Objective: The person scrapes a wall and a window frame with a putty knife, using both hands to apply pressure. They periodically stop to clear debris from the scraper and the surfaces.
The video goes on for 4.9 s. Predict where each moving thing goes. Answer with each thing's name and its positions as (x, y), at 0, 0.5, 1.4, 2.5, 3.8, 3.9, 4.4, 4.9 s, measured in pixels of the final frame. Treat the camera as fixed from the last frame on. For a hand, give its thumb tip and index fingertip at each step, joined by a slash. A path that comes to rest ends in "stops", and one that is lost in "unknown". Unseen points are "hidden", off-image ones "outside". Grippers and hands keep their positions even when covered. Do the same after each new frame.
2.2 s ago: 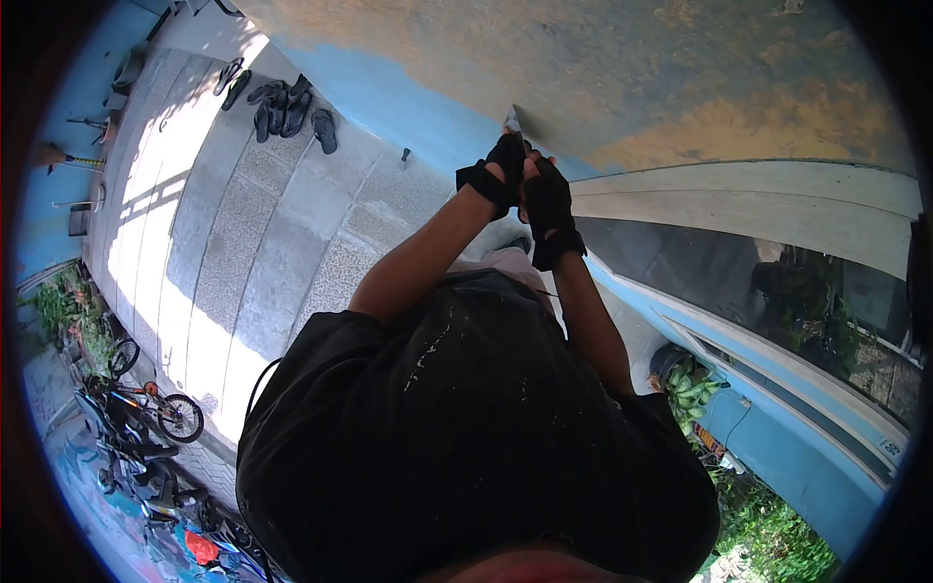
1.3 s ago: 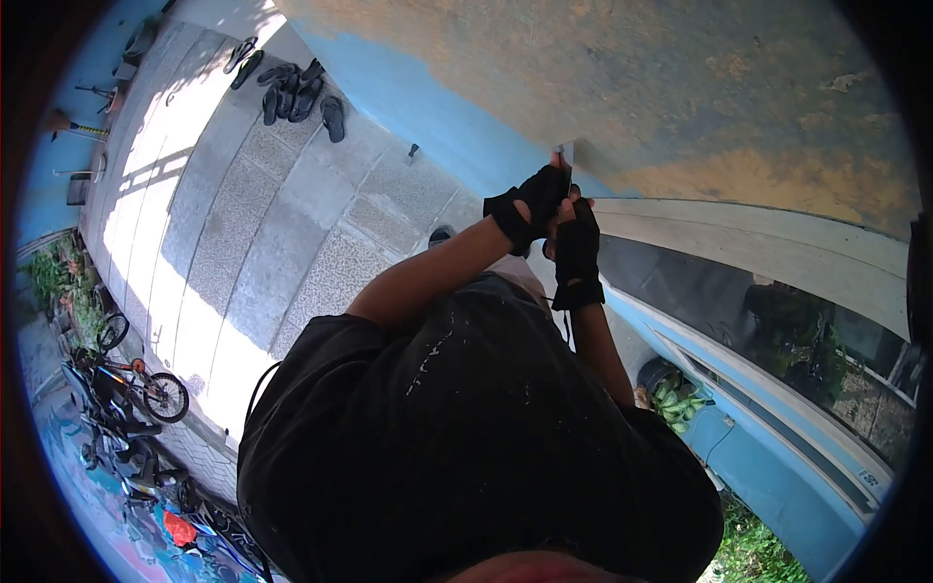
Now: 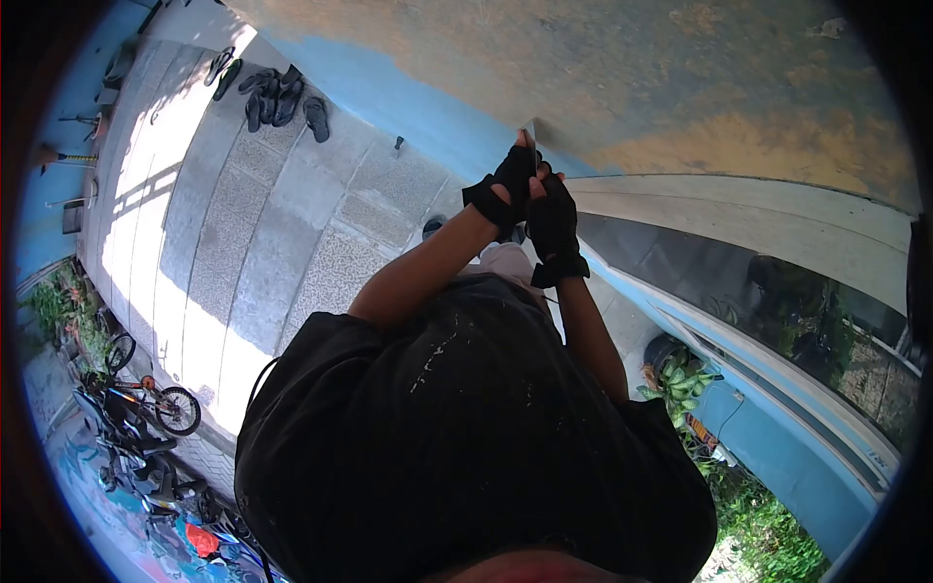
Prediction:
metal putty knife: (532, 144) (537, 146) (517, 132) (530, 137) (504, 124) (505, 125) (493, 135) (521, 175)
left hand: (520, 132)/(535, 166) (521, 131)/(535, 164) (511, 125)/(526, 157) (518, 125)/(537, 157) (495, 119)/(517, 145) (495, 122)/(519, 143) (463, 163)/(474, 158) (480, 185)/(486, 176)
right hand: (536, 181)/(535, 177) (537, 181)/(535, 177) (527, 176)/(525, 170) (538, 177)/(537, 171) (519, 162)/(518, 154) (518, 162)/(516, 154) (495, 159)/(495, 158) (509, 203)/(516, 192)

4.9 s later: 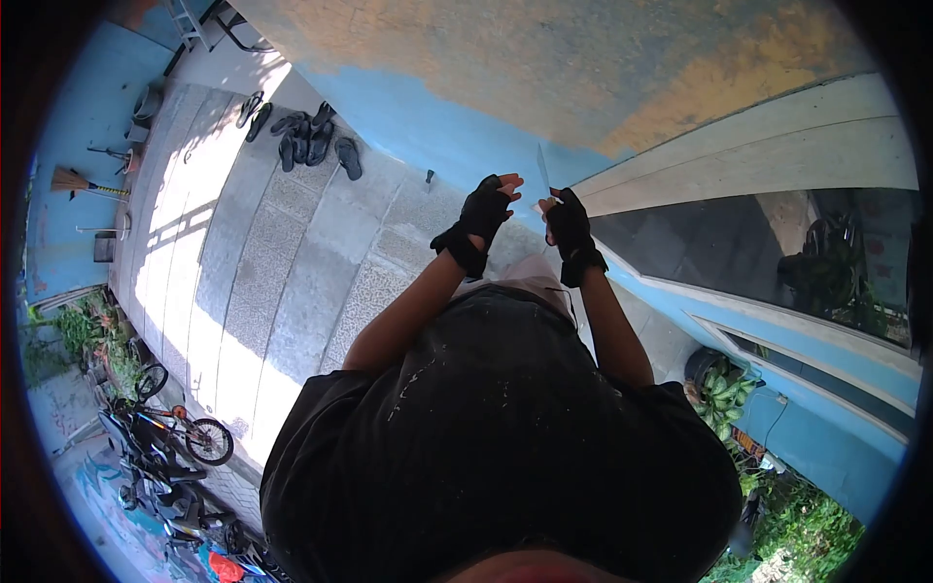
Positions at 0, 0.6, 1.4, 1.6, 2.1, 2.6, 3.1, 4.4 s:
metal putty knife: (547, 175) (573, 206) (573, 171) (549, 149) (504, 133) (523, 155) (540, 157) (529, 149)
left hand: (511, 183)/(515, 177) (524, 231)/(529, 228) (494, 170)/(501, 180) (471, 158)/(474, 166) (465, 144)/(461, 158) (482, 174)/(498, 161) (547, 169)/(547, 157) (559, 170)/(544, 153)
right hand: (539, 201)/(544, 193) (565, 233)/(570, 220) (556, 203)/(569, 187) (527, 180)/(542, 166) (482, 167)/(500, 152) (499, 190)/(515, 174) (538, 202)/(550, 181) (619, 147)/(550, 153)

